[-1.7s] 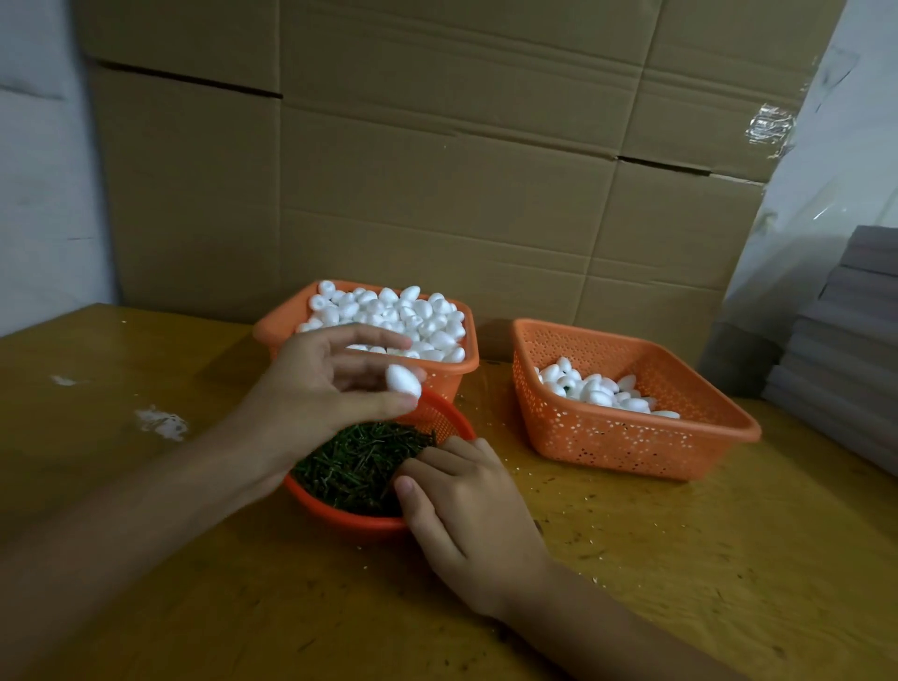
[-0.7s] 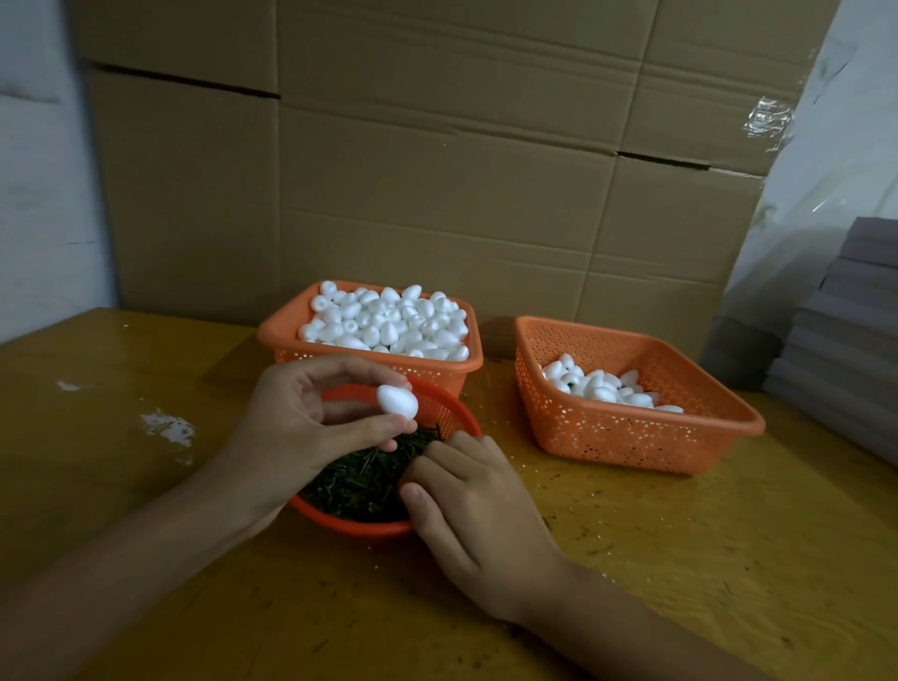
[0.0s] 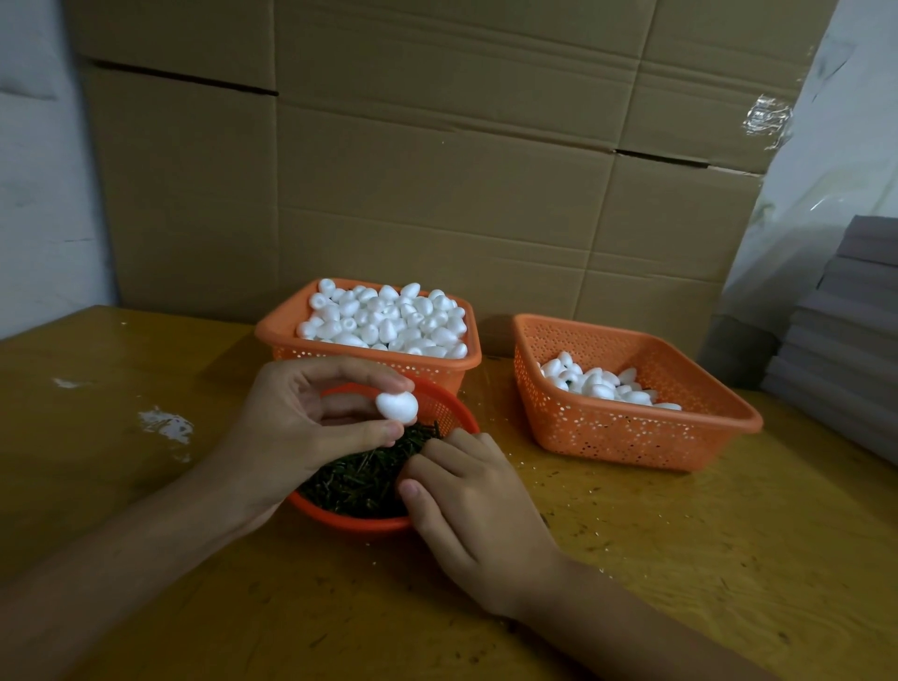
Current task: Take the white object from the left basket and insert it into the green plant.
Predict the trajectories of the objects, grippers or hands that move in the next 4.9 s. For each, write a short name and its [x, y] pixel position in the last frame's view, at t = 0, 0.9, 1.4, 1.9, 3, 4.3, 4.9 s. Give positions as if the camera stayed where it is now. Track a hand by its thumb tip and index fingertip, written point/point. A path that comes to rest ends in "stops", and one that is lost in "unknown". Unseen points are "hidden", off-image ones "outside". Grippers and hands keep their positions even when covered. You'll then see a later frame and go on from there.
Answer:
white foam egg: [397, 407] [400, 411] [401, 416] [403, 418] [384, 389] stops
left hand: [401, 439]/[405, 389] [406, 443]/[405, 378] [408, 445]/[406, 381] [409, 449]/[415, 387] [395, 408]/[397, 366] [389, 401]/[393, 372] [377, 386]/[394, 358]
right hand: [408, 466]/[415, 495] [397, 476]/[385, 495] [396, 485]/[391, 501] [399, 485]/[390, 498] [406, 463]/[391, 439] [390, 486]/[387, 499] [424, 493]/[402, 480]

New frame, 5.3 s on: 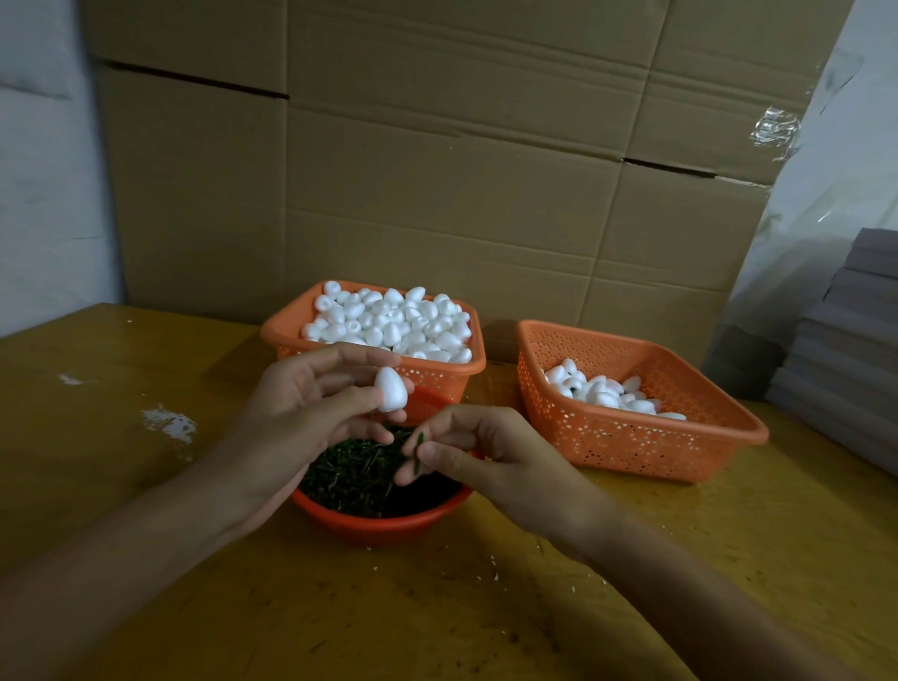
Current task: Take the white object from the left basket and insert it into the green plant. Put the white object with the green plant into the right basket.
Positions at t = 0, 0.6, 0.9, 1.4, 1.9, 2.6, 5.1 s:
white foam egg: [390, 389] [401, 404] [406, 415] [418, 432] [425, 451] [563, 325] hidden
left hand: [382, 393]/[403, 361] [396, 410]/[405, 381] [407, 428]/[414, 395] [417, 454]/[422, 405] [418, 468]/[435, 431] [415, 458]/[404, 484] [389, 345]/[382, 329]
right hand: [429, 446]/[412, 450] [428, 445]/[435, 436] [427, 455]/[449, 434] [428, 456]/[448, 422] [430, 464]/[459, 443] [551, 351]/[571, 327] [425, 476]/[425, 478]

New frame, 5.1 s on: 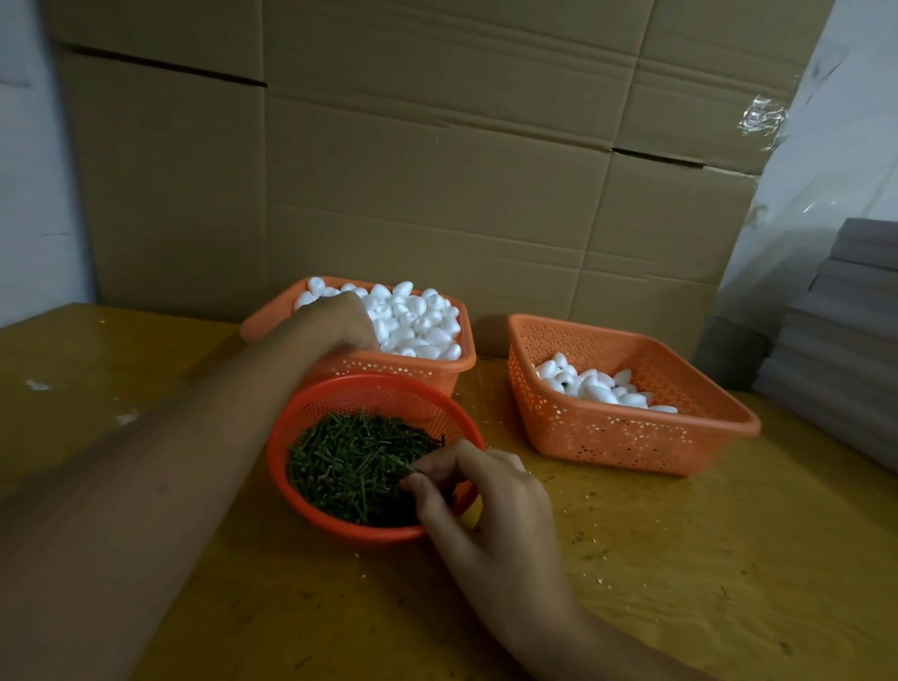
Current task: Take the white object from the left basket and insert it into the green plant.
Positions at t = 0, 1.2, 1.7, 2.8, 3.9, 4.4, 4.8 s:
white foam egg: hidden [366, 404] [369, 412] [370, 424] [368, 432] [371, 429] [374, 424]
short green stem: [408, 468] [429, 460] [426, 459] stops
left hand: [377, 342]/[369, 325] [371, 424]/[377, 387] [378, 441]/[375, 393] [368, 456]/[377, 376] [369, 463]/[377, 409] [374, 458]/[382, 403] [379, 445]/[395, 403]
right hand: [414, 479]/[415, 480] [437, 466]/[434, 479] [435, 466]/[432, 480] [431, 471]/[433, 484] [430, 472]/[432, 486] stops

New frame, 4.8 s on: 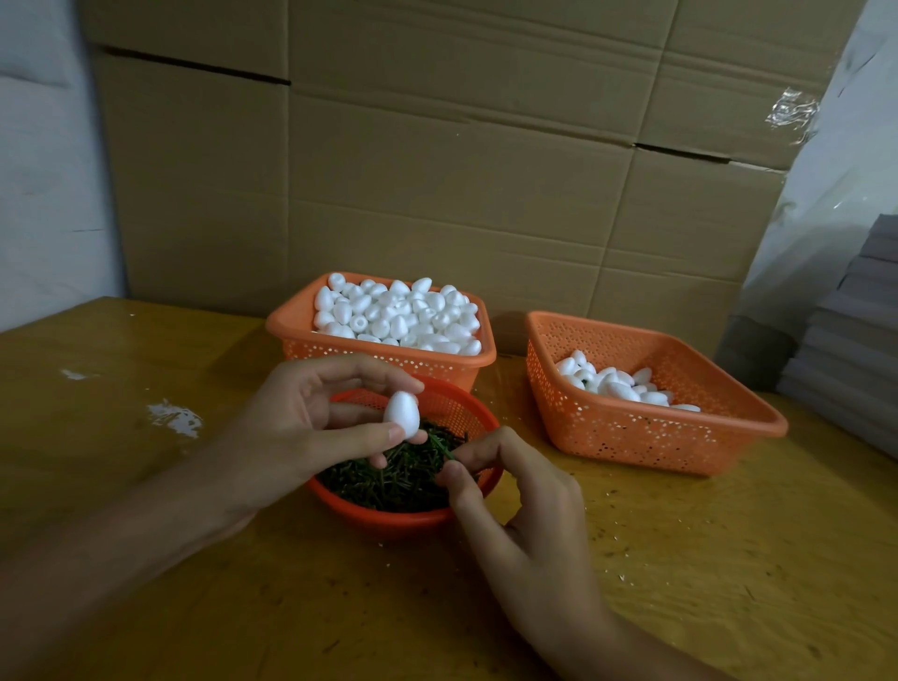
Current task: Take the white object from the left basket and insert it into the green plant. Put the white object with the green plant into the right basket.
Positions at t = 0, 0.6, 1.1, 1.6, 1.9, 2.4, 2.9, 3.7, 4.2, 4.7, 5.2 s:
white foam egg: [401, 416] [409, 422] [409, 423] [410, 418] [413, 426] [423, 443] [423, 446] [482, 395] hidden hidden hidden
left hand: [406, 436]/[421, 395] [411, 442]/[410, 403] [415, 439]/[409, 404] [417, 433]/[410, 398] [418, 442]/[414, 406] [422, 466]/[426, 424] [418, 469]/[416, 428] [417, 455]/[417, 493] [420, 473]/[446, 484] [390, 462]/[414, 454] [374, 297]/[407, 277]
right hand: [451, 467]/[454, 480] [449, 467]/[451, 482] [448, 471]/[452, 485] [452, 468]/[453, 482] [448, 473]/[450, 488] [443, 476]/[444, 493] [440, 472]/[437, 487] [492, 424]/[486, 438] [620, 332]/[640, 366] [436, 487]/[421, 493] [429, 487]/[415, 496]

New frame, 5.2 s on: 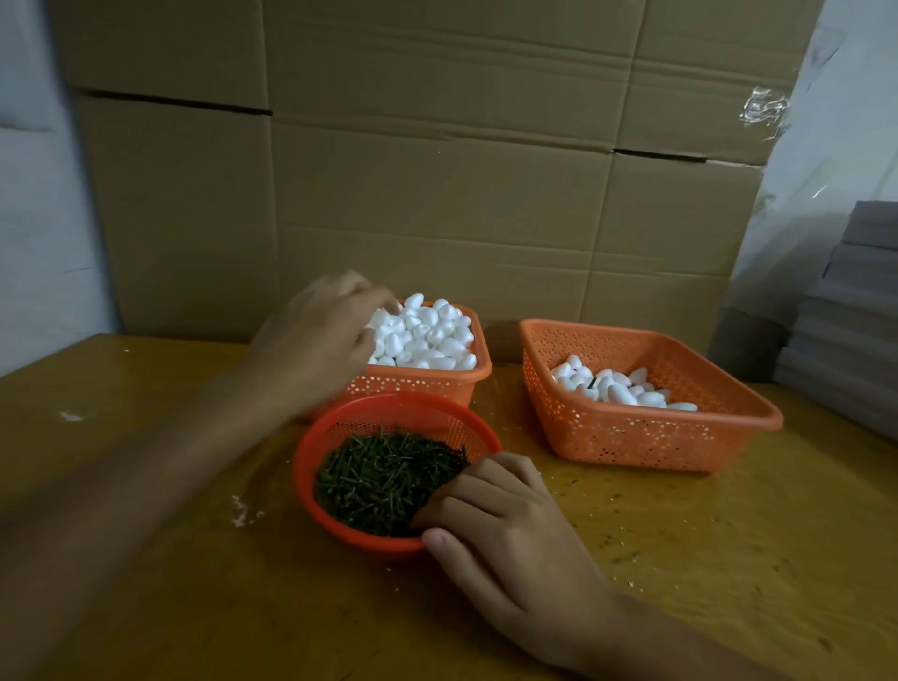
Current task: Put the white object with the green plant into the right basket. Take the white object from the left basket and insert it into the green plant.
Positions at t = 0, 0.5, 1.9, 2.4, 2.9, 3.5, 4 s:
short green stem: hidden hidden [445, 483] [446, 484] [446, 484] [451, 480] [455, 467]
left hand: [366, 322]/[399, 300] [348, 352]/[361, 354] [395, 502]/[402, 456] [395, 513]/[390, 470] [387, 504]/[395, 473] [388, 507]/[404, 469] [389, 512]/[401, 465]
right hand: [433, 511]/[420, 520] [460, 499]/[447, 492] [469, 493]/[472, 492] [468, 493]/[471, 492] [469, 495]/[472, 497] [465, 490]/[475, 492] [466, 480]/[455, 448]

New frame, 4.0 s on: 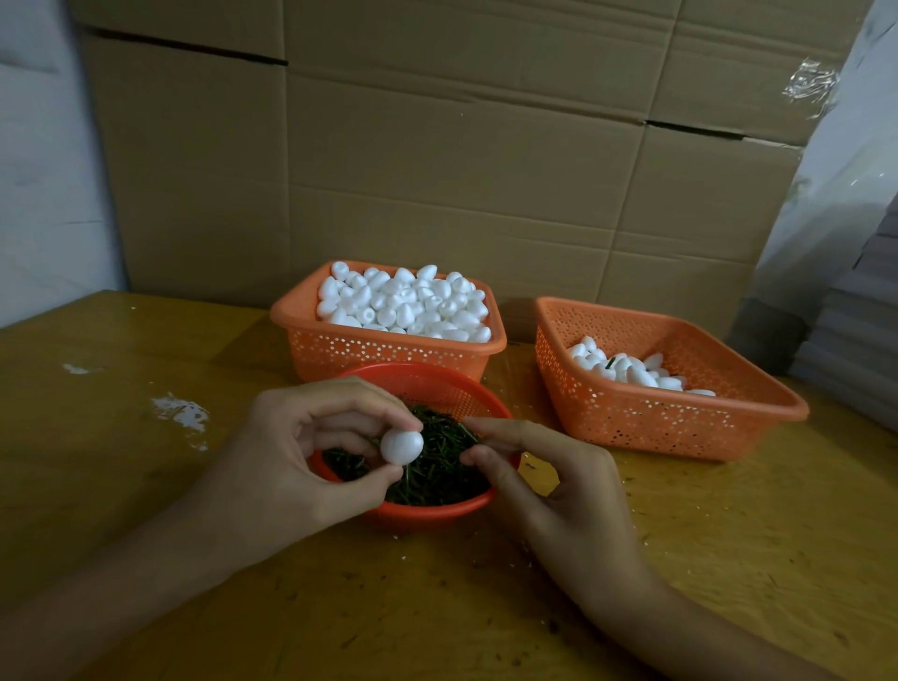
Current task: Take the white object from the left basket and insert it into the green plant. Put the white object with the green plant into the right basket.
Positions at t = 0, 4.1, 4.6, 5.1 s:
white foam egg: [401, 445] [538, 364] hidden hidden
short green stem: [467, 437] [538, 393] hidden hidden
left hand: [398, 478]/[414, 430] [438, 468]/[445, 409] [424, 473]/[434, 470] [427, 475]/[428, 477]
right hand: [478, 450]/[468, 417] [539, 406]/[557, 415] unknown

